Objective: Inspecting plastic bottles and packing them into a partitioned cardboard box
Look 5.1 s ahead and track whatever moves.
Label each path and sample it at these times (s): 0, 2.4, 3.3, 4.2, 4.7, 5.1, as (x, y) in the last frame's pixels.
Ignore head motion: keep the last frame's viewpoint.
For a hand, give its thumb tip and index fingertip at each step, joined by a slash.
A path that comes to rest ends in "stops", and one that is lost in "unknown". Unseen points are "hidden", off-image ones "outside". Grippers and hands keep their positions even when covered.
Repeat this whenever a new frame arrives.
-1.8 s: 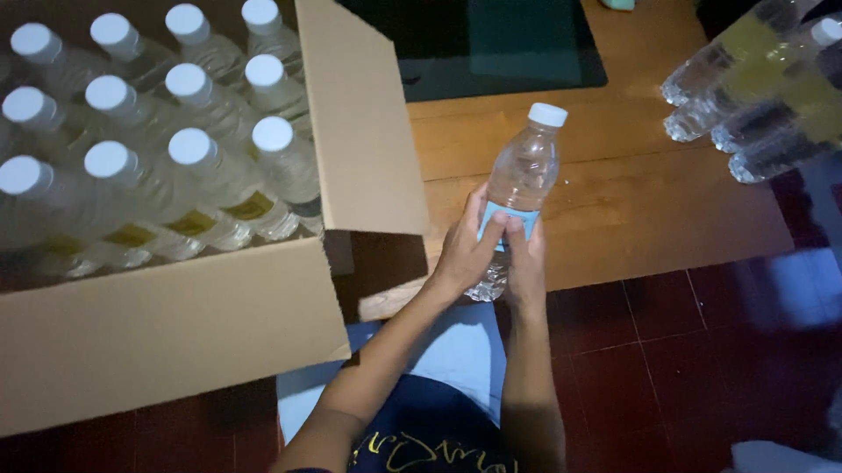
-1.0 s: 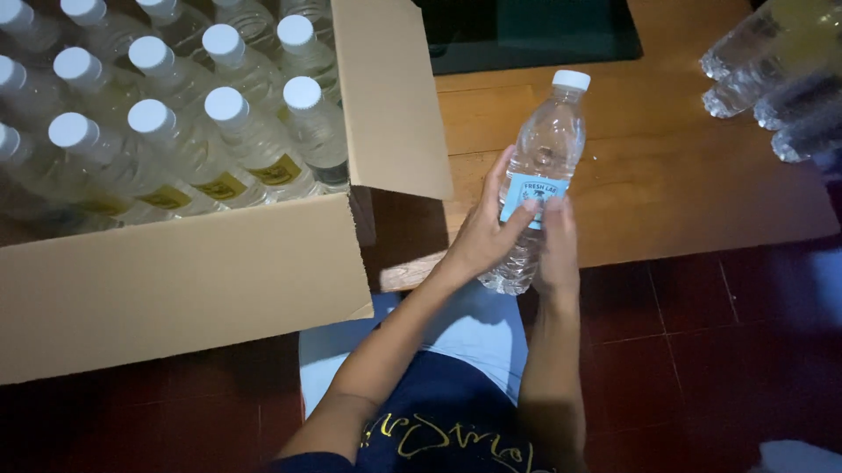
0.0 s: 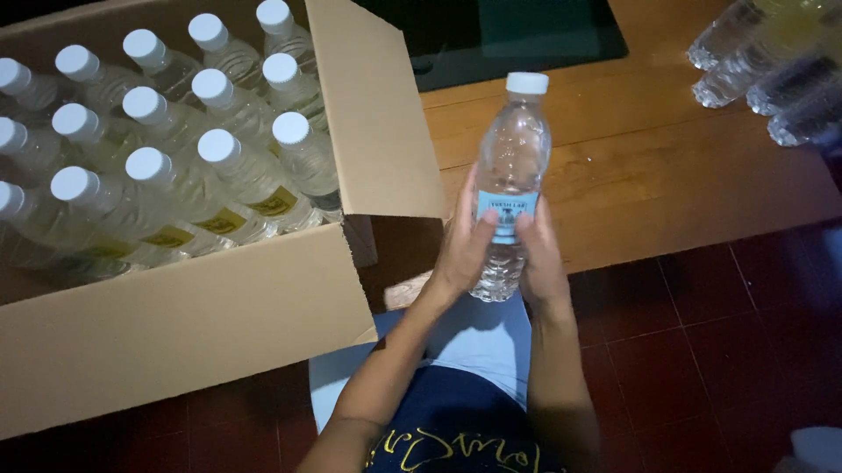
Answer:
clear bottle with blue label: (508, 191) outside (254, 114) hidden hidden hidden
clear bottle with yellow label: (760, 55) (760, 55) (760, 55) (760, 55) (760, 55) (788, 59)
left hand: (498, 203)/(481, 159) outside (217, 106)/(226, 115) (486, 128)/(518, 88) (775, 52)/outside (777, 65)/(817, 7)
right hand: (519, 204)/(511, 177) outside (236, 115)/(250, 109) (513, 98)/(489, 84) outside outside

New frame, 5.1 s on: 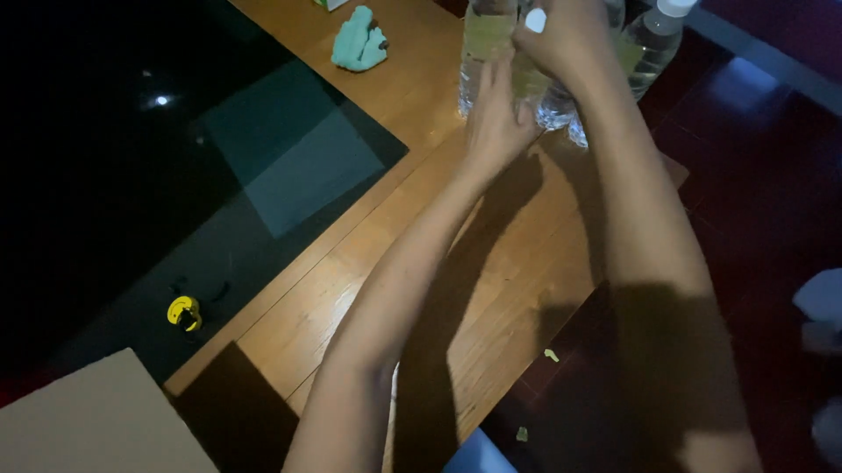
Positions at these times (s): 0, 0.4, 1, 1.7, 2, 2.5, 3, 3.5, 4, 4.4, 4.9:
clear bottle with yellow label: (531, 79) (479, 158) (348, 291) (359, 278) (354, 279) (351, 289) (349, 295) (346, 300) (347, 305) (366, 300) (375, 319)
left hand: (519, 107)/(512, 46) (490, 200)/(424, 131) (330, 343)/(284, 312) (328, 357)/(283, 317) (326, 359)/(284, 313) (331, 362)/(284, 319) (328, 367)/(295, 325) (327, 362)/(292, 320) (330, 368)/(265, 322) (348, 377)/(308, 326) (323, 428)/(313, 378)
right hand: (523, 33)/(532, 24) (438, 137)/(488, 147) (253, 364)/(275, 322) (268, 321)/(309, 303) (293, 363)/(253, 360) (280, 380)/(241, 355) (293, 362)/(255, 375) (292, 364)/(274, 330) (288, 378)/(290, 292) (339, 335)/(336, 303) (371, 370)/(333, 357)

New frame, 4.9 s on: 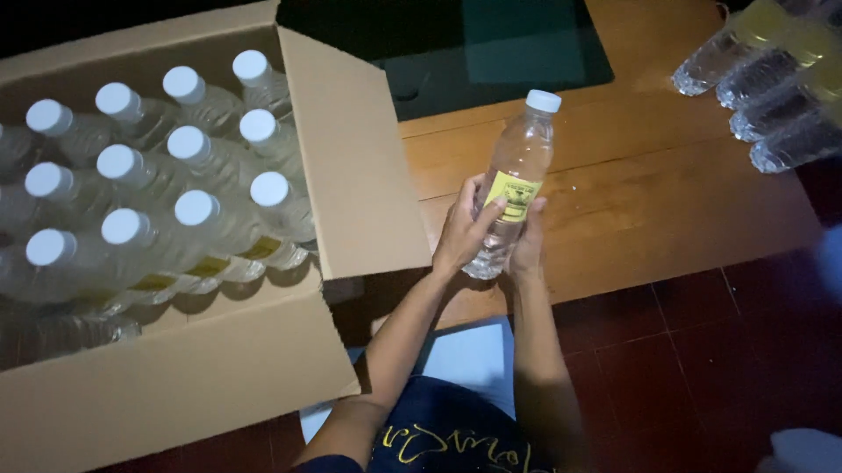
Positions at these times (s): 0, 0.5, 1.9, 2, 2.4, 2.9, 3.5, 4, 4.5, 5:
clear bottle with yellow label: (513, 188) (506, 230) (516, 262) (518, 267) (512, 273) (513, 273) (505, 280) (509, 285) (505, 276) (502, 287)
left hand: (509, 201)/(495, 176) (475, 221)/(491, 221) (514, 278)/(494, 224) (497, 281)/(500, 234) (502, 290)/(487, 230) (484, 290)/(492, 243) (512, 304)/(495, 253) (492, 292)/(498, 246) (464, 274)/(493, 250) (472, 283)/(489, 251)
right hand: (541, 197)/(501, 179) (521, 228)/(479, 208) (549, 276)/(516, 241) (551, 279)/(518, 241) (516, 285)/(511, 250) (524, 281)/(506, 241) (536, 285)/(503, 251) (527, 287)/(499, 261) (520, 275)/(508, 242) (533, 286)/(506, 245)

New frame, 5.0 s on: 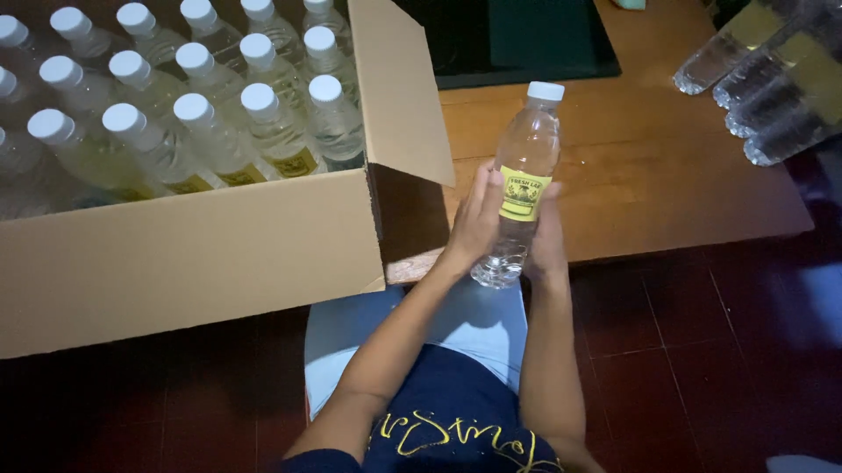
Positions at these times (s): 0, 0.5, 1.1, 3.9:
left hand: (497, 170)/(510, 162) (528, 183)/(509, 145) (506, 180)/(515, 158) (121, 76)/(121, 26)
right hand: (551, 176)/(525, 160) (517, 175)/(524, 164) (540, 196)/(551, 182) (58, 30)/(48, 38)

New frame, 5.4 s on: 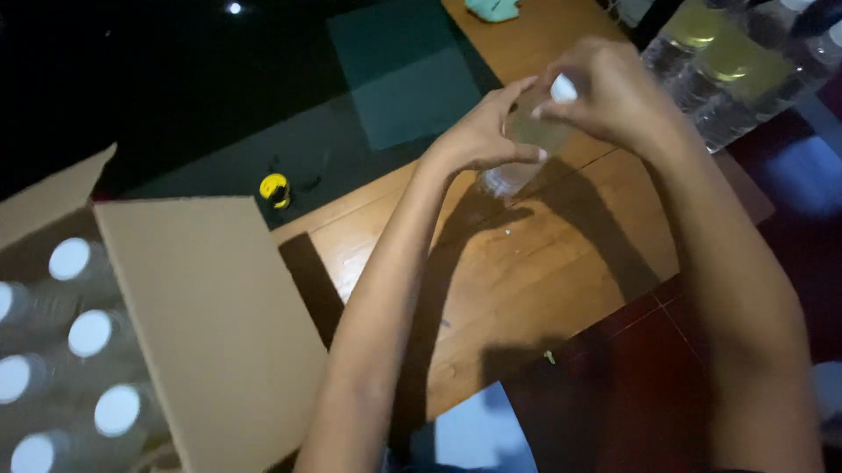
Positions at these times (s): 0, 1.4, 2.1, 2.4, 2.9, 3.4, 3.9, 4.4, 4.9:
clear bottle with yellow label: (529, 138) (412, 236) (395, 233) stops
left hand: (545, 157)/(535, 76) (472, 206)/(441, 149) (466, 210)/(435, 151) (461, 212)/(430, 149) (460, 213)/(429, 146) (466, 206)/(433, 149) (467, 207)/(429, 149) (465, 212)/(433, 148) (465, 205)/(431, 147)
right hand: (536, 113)/(541, 97) (440, 177)/(460, 149) (455, 188)/(435, 149) (456, 180)/(430, 161) (476, 153)/(439, 170) (461, 167)/(431, 167) (448, 175)/(423, 156) (447, 178)/(432, 167) (453, 183)/(432, 143)

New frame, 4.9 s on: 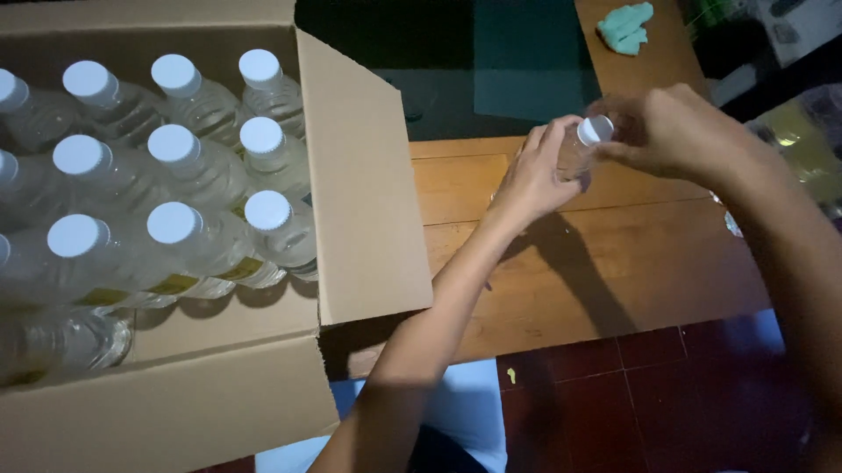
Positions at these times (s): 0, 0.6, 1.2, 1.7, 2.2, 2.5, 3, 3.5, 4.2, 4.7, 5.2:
clear bottle with yellow label: (558, 163) (565, 168) (548, 185) (525, 239) (540, 281) (531, 299) (531, 312) (537, 315) (541, 329) (530, 328) (535, 335)
left hand: (586, 181)/(579, 120) (593, 183)/(582, 125) (562, 226)/(516, 159) (520, 221)/(523, 211) (544, 276)/(538, 243) (535, 301)/(525, 267) (508, 289)/(515, 269) (521, 302)/(521, 269) (538, 341)/(525, 274) (512, 327)/(514, 276) (524, 347)/(518, 292)
right hand: (597, 154)/(588, 115) (660, 89)/(623, 103) (575, 187)/(548, 170) (574, 240)/(549, 220) (580, 293)/(549, 255) (564, 303)/(528, 269) (538, 315)/(530, 284) (573, 321)/(533, 285) (525, 343)/(537, 300) (535, 340)/(532, 297) (555, 346)/(532, 303)

